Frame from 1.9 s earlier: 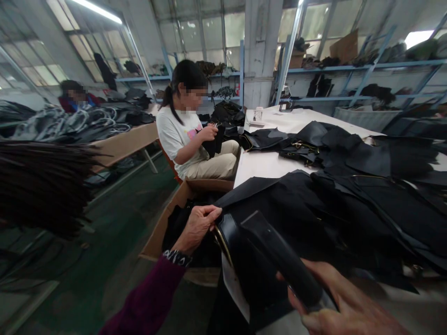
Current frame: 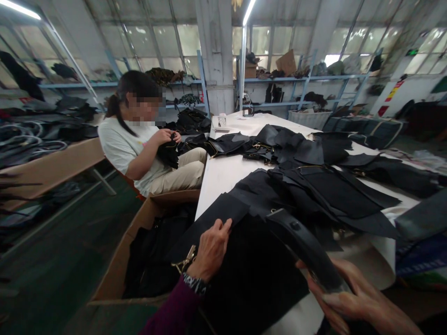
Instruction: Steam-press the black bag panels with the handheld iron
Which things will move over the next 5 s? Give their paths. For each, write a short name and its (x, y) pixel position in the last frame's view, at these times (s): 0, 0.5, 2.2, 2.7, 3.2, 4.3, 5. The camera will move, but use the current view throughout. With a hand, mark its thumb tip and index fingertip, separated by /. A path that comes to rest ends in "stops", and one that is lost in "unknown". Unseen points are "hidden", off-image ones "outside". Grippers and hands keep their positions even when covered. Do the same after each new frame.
black handheld iron (clipper-shaped tool): (309, 253) (298, 275) hidden hidden (289, 201) (295, 228) outside
black bag panel with gold zipper: (241, 265) (248, 289) (241, 229) (247, 220) (239, 217) (247, 251) (264, 304)
left hand: (226, 231)/(232, 222) (237, 232)/(241, 223) (210, 198)/(203, 212) (250, 181)/(247, 183) (243, 175)/(239, 168) (252, 201)/(256, 198) (228, 234)/(229, 230)
right hand: (322, 289)/(302, 264) outside/(295, 286) unknown

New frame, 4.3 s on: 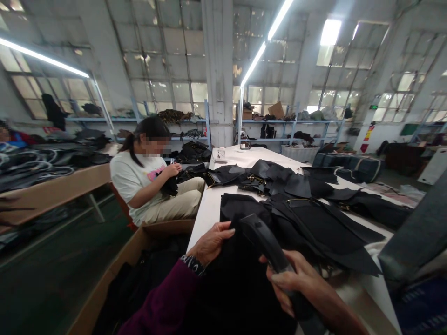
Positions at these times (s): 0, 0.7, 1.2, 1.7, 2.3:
black handheld iron (clipper-shaped tool): (274, 259) outside outside outside outside
black bag panel with gold zipper: (234, 284) outside outside outside outside
left hand: (240, 233)/(245, 230) (218, 267)/(220, 264) outside outside outside
right hand: (271, 277)/(263, 262) outside outside outside unknown

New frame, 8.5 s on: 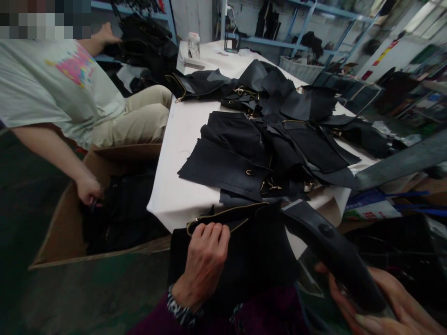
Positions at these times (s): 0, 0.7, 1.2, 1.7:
black handheld iron (clipper-shaped tool): hidden hidden (370, 278) (382, 292)
black bag panel with gold zipper: (237, 261) (243, 261) (245, 253) (241, 251)
left hand: (224, 239)/(230, 229) (252, 264)/(248, 267) (267, 224)/(267, 229) (273, 226)/(266, 224)

